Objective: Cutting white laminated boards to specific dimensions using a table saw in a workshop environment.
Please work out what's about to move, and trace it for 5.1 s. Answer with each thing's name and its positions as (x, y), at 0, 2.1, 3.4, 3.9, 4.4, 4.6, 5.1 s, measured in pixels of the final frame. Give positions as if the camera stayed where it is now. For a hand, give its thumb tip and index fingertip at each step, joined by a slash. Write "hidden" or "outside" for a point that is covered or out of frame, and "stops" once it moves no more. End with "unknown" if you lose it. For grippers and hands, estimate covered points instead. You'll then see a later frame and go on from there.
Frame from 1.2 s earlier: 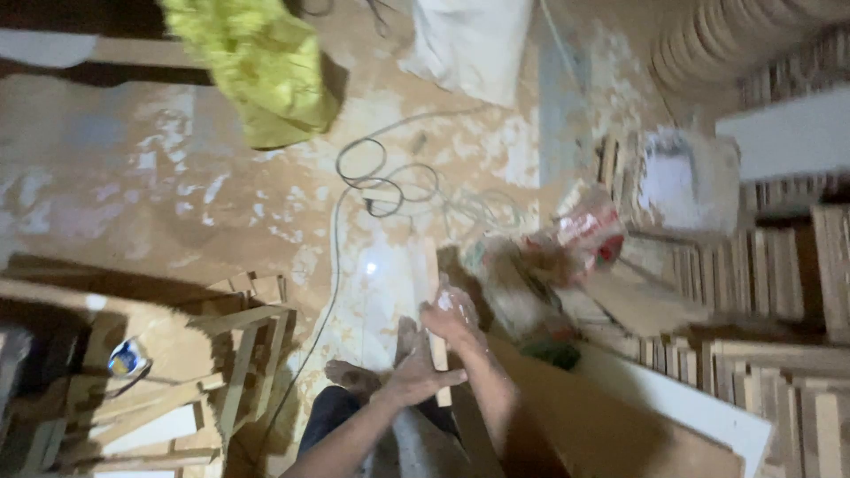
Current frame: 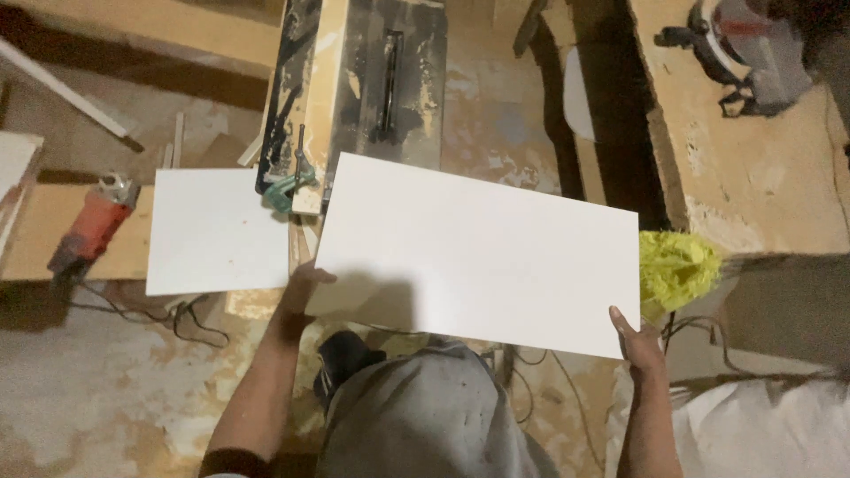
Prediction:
large white laminated board: (475, 255) (465, 153) (468, 131) (464, 127) (467, 134) (467, 143) (467, 195)
left hand: (333, 311)/(341, 270) (344, 217)/(344, 186) (348, 185)/(347, 174) (347, 177)/(348, 165) (357, 190)/(351, 173) (356, 207)/(350, 182) (366, 273)/(346, 228)
right hand: (587, 297)/(619, 315) (596, 198)/(611, 209) (592, 176)/(615, 189) (591, 168)/(621, 182) (587, 170)/(615, 187) (591, 180)/(619, 195) (595, 226)/(639, 240)

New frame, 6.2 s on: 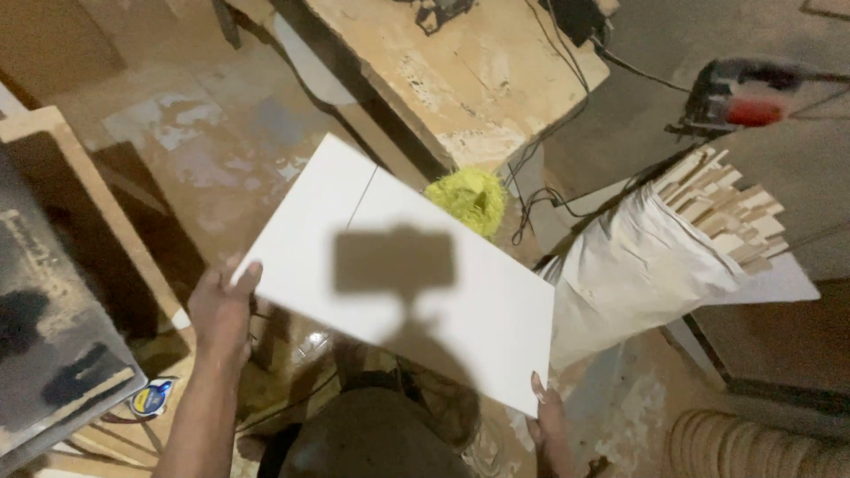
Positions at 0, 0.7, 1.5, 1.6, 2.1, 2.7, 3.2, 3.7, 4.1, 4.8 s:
large white laminated board: (405, 272) (484, 155) (473, 146) stops
left hand: (258, 268)/(244, 258) (328, 376)/(321, 366) outside outside outside outside outside outside outside outside
right hand: (532, 368)/(522, 375) (543, 227)/(542, 242) (313, 329)/(333, 319) (181, 423)/(177, 385) outside outside outside outside outside outside

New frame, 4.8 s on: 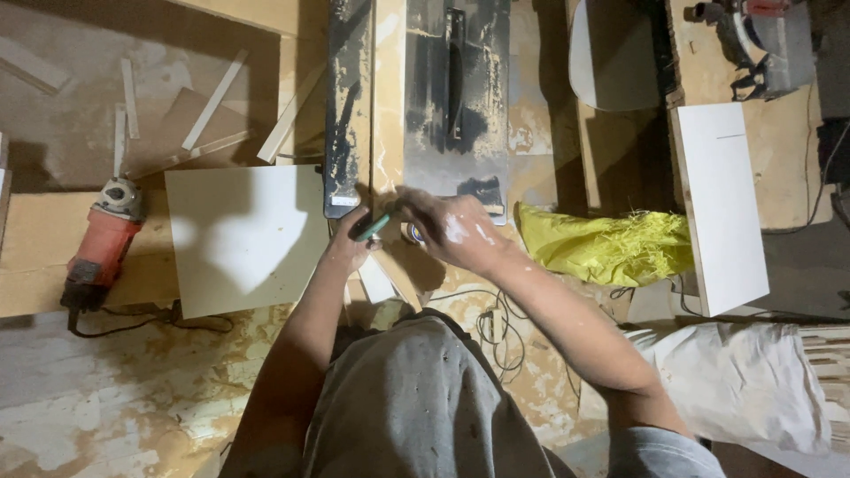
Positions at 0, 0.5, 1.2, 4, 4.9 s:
large white laminated board: (722, 207) (722, 207) (722, 207) (590, 259) (519, 221)
green C-clamp: (375, 226) (372, 225) (352, 206) (387, 220) (387, 220)
left hand: (376, 201)/(374, 212) (373, 204)/(368, 219) (369, 202)/(363, 203) (544, 303)/(522, 293) (461, 297)/(459, 317)
right hand: (405, 224)/(398, 189) (398, 264)/(406, 212) (351, 207)/(363, 207) unknown

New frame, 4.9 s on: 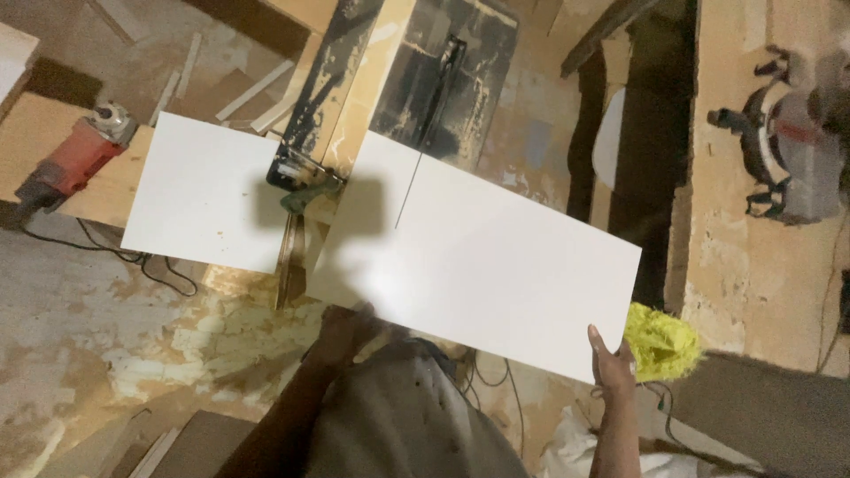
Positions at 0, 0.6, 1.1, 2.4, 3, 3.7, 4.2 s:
large white laminated board: (475, 259) (490, 224) (483, 218) (494, 170) (526, 149) (538, 122) (545, 105)
left hand: (373, 305)/(362, 324) (392, 284)/(377, 309) (383, 282)/(375, 297) (385, 233)/(378, 227) (375, 198)/(375, 174) (378, 163)/(379, 144) (387, 124)/(385, 113)
right hand: (592, 324)/(618, 331) (598, 300)/(623, 313) (597, 295)/(616, 307) (612, 253)/(632, 271) (615, 238)/(628, 258) (620, 205)/(636, 230) (621, 189)/(639, 211)

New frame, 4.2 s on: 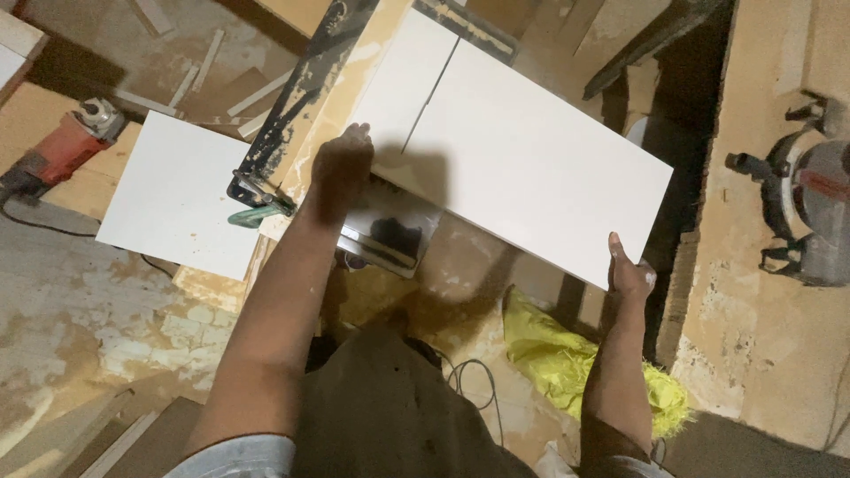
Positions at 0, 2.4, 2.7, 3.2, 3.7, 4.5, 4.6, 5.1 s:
large white laminated board: (511, 153) hidden hidden hidden (612, 326) (419, 322) (419, 307) (421, 279)
white board strip: hidden (153, 121) (207, 179) (191, 181) stops
left hand: (364, 148)/(362, 137) (143, 205)/(118, 211) (193, 238)/(181, 248) outside/(445, 468) outside/(402, 470) (298, 350)/(274, 334) (296, 334)/(277, 316) (300, 300)/(298, 300)

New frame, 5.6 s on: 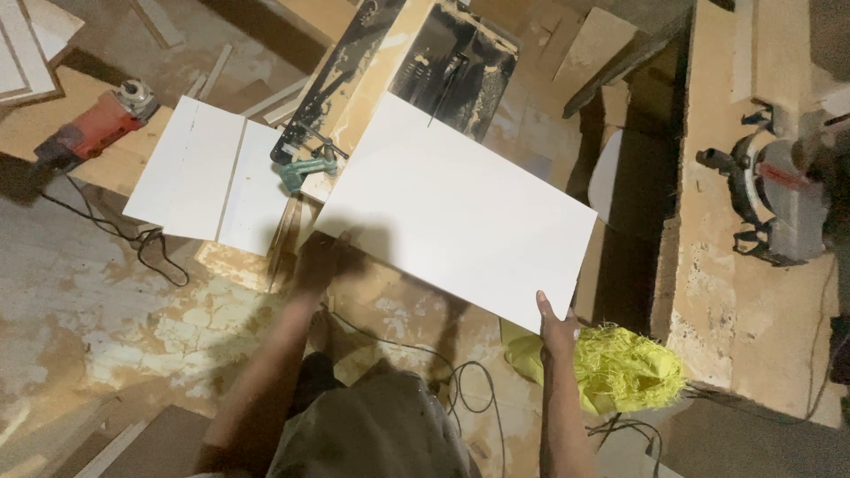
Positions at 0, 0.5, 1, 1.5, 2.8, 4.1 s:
large white laminated board: (456, 216) (466, 185) (472, 179) (478, 189) (489, 138) (539, 136)
left hand: (350, 225)/(340, 232) (376, 223)/(359, 224) (342, 208)/(337, 227) (329, 142)/(333, 132) (365, 151)/(375, 123) (393, 102)/(402, 69)
right hand: (536, 291)/(563, 308) (543, 268)/(572, 289) (548, 256)/(575, 280) (547, 251)/(574, 281) (561, 223)/(581, 248) (589, 194)/(609, 215)

